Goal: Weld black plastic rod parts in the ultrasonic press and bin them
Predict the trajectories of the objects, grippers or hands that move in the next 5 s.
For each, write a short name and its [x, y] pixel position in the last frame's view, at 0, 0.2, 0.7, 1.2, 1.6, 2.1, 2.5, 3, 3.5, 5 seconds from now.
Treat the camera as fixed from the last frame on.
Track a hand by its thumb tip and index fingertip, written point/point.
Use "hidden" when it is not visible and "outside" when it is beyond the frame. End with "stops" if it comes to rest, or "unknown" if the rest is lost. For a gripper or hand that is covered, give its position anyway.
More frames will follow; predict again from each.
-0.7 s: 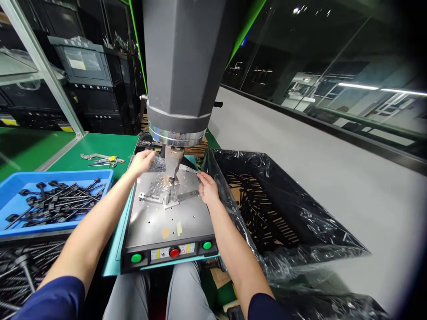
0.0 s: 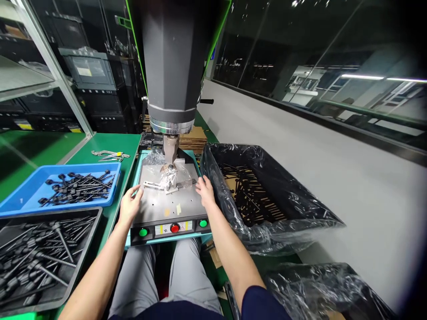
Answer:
black plastic rod: hidden hidden hidden hidden hidden hidden hidden [171, 174] [171, 203] hidden
left hand: [142, 191]/[140, 187] [132, 217]/[126, 211] [142, 229]/[135, 220] [160, 222]/[160, 215] [166, 200]/[160, 186] [166, 195]/[157, 179] [166, 188]/[163, 175] [161, 175]/[159, 166] [165, 203]/[167, 197] unknown
right hand: [200, 179]/[203, 176] [209, 204]/[214, 198] [204, 224]/[212, 213] [205, 224]/[211, 215] [206, 224]/[210, 215] [181, 214]/[179, 209] [174, 184]/[175, 175] [172, 168]/[172, 165] [167, 210]/[170, 201] unknown

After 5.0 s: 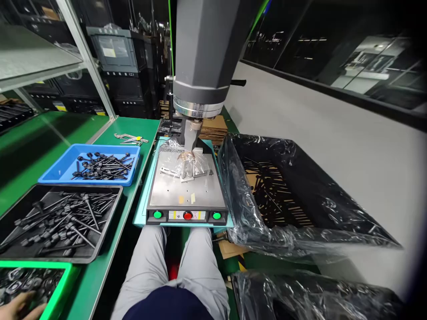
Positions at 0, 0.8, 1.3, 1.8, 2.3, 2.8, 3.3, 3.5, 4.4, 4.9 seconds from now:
black plastic rod: hidden hidden [224, 243] [205, 230] [203, 230] [205, 229] [196, 212] [198, 204] [188, 166] [191, 161]
small black plastic cap: hidden hidden [181, 222] [188, 225] [189, 225] [189, 223] [190, 204] [195, 199] hidden hidden

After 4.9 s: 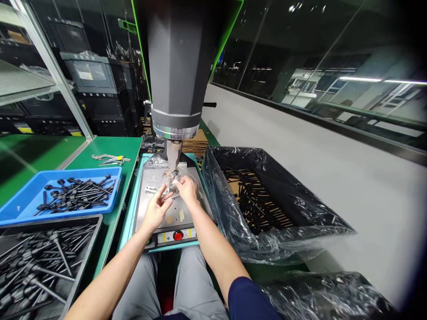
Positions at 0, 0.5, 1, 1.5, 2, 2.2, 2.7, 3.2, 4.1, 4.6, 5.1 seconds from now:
left hand: [172, 198]/[166, 183] [170, 196]/[164, 181] [169, 197]/[163, 183] [167, 198]/[162, 185] [164, 196]/[159, 185] [164, 199]/[159, 189] [160, 204]/[159, 200] [139, 239]/[129, 230] [143, 240]/[134, 233] [146, 231]/[143, 225] [172, 204]/[166, 187]
right hand: [174, 180]/[179, 184] [172, 172]/[171, 169] [174, 170]/[171, 169] [178, 179]/[181, 172] [177, 195]/[177, 189] [177, 210]/[176, 206] [180, 215]/[179, 212] [212, 227]/[214, 223] [208, 231]/[215, 221] [209, 231]/[215, 221] [188, 222]/[187, 218]

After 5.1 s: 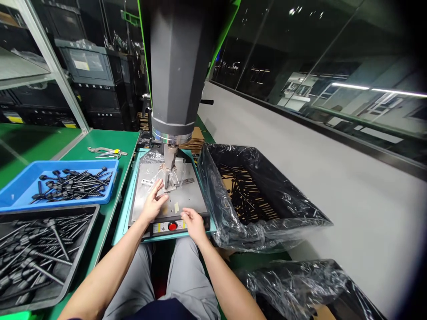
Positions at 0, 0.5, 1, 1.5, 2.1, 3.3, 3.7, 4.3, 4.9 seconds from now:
black plastic rod: [167, 175] [174, 174] [169, 169] [176, 204] [175, 216] hidden hidden hidden hidden
small black plastic cap: hidden hidden hidden hidden hidden hidden hidden outside [163, 220]
left hand: [168, 195]/[162, 180] [164, 185]/[160, 173] [158, 176]/[155, 167] [164, 202]/[164, 196] [169, 228]/[169, 224] outside outside outside [161, 219]/[157, 214]
right hand: [183, 213]/[182, 209] [171, 181]/[171, 171] [168, 167]/[170, 164] [168, 206]/[174, 197] [174, 192]/[177, 191] unknown

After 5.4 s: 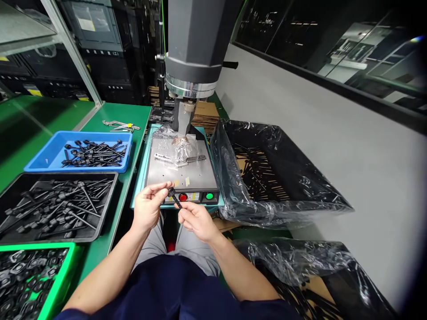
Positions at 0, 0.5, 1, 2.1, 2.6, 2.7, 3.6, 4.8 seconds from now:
black plastic rod: [177, 201] [182, 198] [193, 211] [183, 148] [183, 140] [183, 140] [181, 146] [181, 146]
small black plastic cap: [170, 190] [177, 189] [189, 191] hidden hidden hidden hidden hidden
left hand: [168, 190]/[166, 185] [177, 196]/[177, 186] [186, 194]/[187, 188] [182, 163]/[179, 149] [179, 159]/[175, 147] [178, 159]/[175, 147] [177, 166]/[177, 160] [154, 196]/[143, 186]
right hand: [181, 209]/[174, 207] [184, 206]/[178, 203] [189, 192]/[184, 191] [182, 148]/[183, 143] [181, 138]/[180, 136] [182, 137]/[180, 137] [189, 177]/[187, 177] [213, 195]/[220, 188]

